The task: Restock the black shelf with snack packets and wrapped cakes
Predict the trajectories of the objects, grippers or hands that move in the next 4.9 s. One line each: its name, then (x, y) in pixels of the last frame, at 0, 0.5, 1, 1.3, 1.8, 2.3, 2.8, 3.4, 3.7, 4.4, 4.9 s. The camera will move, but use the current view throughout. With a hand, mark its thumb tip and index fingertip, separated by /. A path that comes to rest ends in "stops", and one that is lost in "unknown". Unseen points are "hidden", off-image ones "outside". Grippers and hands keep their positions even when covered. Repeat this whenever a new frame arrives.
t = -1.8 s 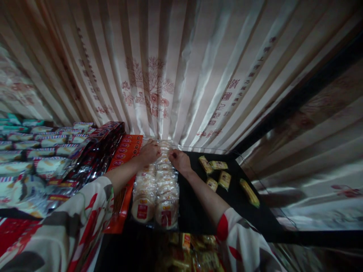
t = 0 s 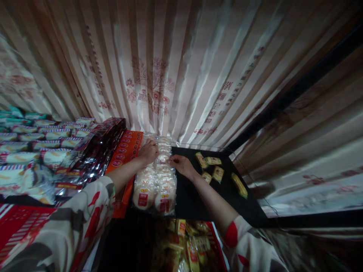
left hand: (157, 152)/(157, 154) (159, 154)/(158, 154) (158, 157)/(158, 158) (157, 157)/(157, 158) (159, 157)/(158, 158) (158, 162)/(157, 164) (158, 161)/(156, 163) (158, 161)/(155, 163) (162, 168)/(155, 168) stops
right hand: (169, 161)/(169, 163) (169, 158)/(169, 160) (173, 162)/(174, 163) (168, 166)/(168, 166) (170, 162)/(168, 162) (172, 163)/(172, 160) (170, 170)/(172, 170) (171, 166)/(172, 168) (171, 165)/(171, 168) (170, 176)/(172, 177) (172, 173)/(171, 175)

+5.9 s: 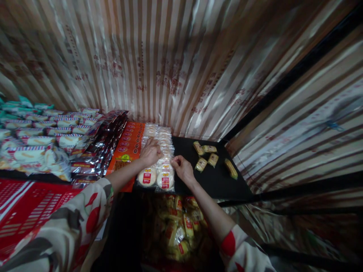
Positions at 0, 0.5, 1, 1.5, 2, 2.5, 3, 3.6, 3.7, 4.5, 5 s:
left hand: (162, 155)/(160, 154) (163, 159)/(159, 154) (162, 159)/(159, 154) (164, 194)/(167, 189) (165, 200)/(167, 189) (149, 190)/(153, 180) (149, 186)/(148, 174) (151, 184)/(149, 171) (151, 184)/(148, 171) unknown
right hand: (173, 161)/(173, 163) (173, 161)/(176, 160) (170, 167)/(171, 169) (171, 166)/(171, 167) (169, 176)/(171, 164) (164, 180)/(167, 166) (161, 177)/(167, 163) (163, 174)/(169, 161) (164, 174)/(170, 162) (183, 136)/(178, 134) (178, 131)/(171, 130)

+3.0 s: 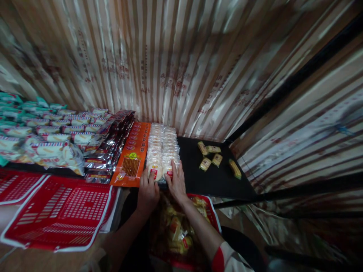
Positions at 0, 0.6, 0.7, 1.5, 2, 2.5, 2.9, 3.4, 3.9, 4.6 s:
right hand: (167, 174)/(172, 161) (169, 171)/(174, 160) (170, 171)/(176, 160) (188, 136)/(183, 135) (184, 132)/(176, 130) (182, 132)/(175, 131) (187, 135)/(178, 133) (193, 140)/(184, 137) (192, 134)/(183, 130) (186, 132)/(178, 129)

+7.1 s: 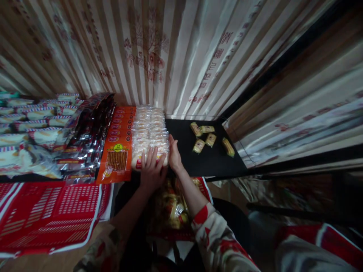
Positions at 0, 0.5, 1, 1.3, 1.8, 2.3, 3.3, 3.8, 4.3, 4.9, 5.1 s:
yellow wrapped cake with red label: hidden hidden hidden hidden (209, 209) (199, 200) (204, 156) (178, 117) (172, 114) stops
left hand: (165, 167)/(165, 154) (171, 193)/(176, 185) (164, 201)/(168, 197) (164, 204)/(167, 200) (167, 205)/(169, 203) (192, 199)/(190, 189) (194, 150)/(198, 140) (183, 123)/(183, 122) (176, 117)/(173, 116) (176, 118)/(177, 118) (183, 122)/(185, 124)
right hand: (177, 140)/(169, 135) (197, 191)/(194, 190) (188, 205)/(192, 203) (196, 199)/(192, 191) (199, 204)/(197, 199) (200, 199)/(195, 193) (197, 155)/(192, 151) (177, 123)/(175, 121) (170, 117)/(169, 115) (190, 122)/(189, 119) (196, 131)/(197, 127)

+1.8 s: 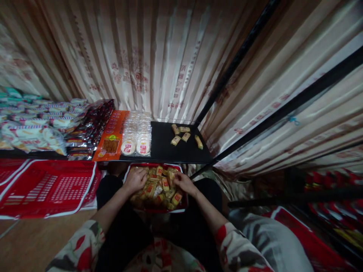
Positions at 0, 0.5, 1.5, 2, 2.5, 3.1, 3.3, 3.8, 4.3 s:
yellow wrapped cake with red label: (176, 178) (168, 169) (172, 138) (160, 116) (157, 115) stops
yellow wrapped cake with red label: (175, 129) (175, 129) (175, 129) (175, 129) (175, 129) (176, 127) (176, 126) (170, 129) (166, 129)
left hand: (146, 175)/(148, 176) (166, 174)/(166, 169) (167, 136)/(171, 130) (164, 121)/(164, 121) (159, 118)/(158, 118) (160, 118)/(161, 119) (164, 121)/(166, 123) (168, 132)/(169, 132) (166, 134)/(164, 132)
right hand: (172, 179)/(172, 177) (170, 171)/(168, 169) (170, 141)/(168, 139) (161, 123)/(159, 122) (156, 119)/(156, 118) (171, 122)/(170, 120) (175, 130)/(177, 126) (171, 128)/(170, 128) (166, 130)/(165, 131)

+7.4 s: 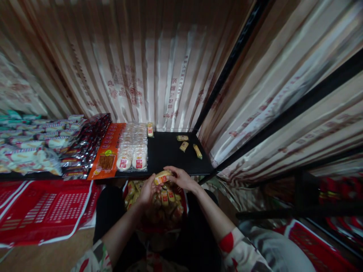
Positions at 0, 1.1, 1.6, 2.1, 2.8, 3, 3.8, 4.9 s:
yellow wrapped cake with red label: (162, 178) (159, 144) (152, 134) stops
yellow wrapped cake with red label: (184, 146) (184, 146) (184, 146) (184, 146) (183, 147) (180, 151) (164, 176) (158, 143)
left hand: (155, 174)/(161, 179) (159, 147)/(157, 141) (157, 137)/(156, 135) (157, 139)/(159, 135) (170, 153)/(171, 149) (172, 166)/(176, 158) (159, 175)/(161, 173) (162, 152)/(160, 145)
right hand: (167, 177)/(163, 170) (160, 149)/(159, 145) (154, 138)/(153, 134) (154, 139)/(153, 136) (181, 150)/(178, 146) (177, 158)/(173, 154) (171, 175)/(167, 171) (158, 149)/(158, 144)

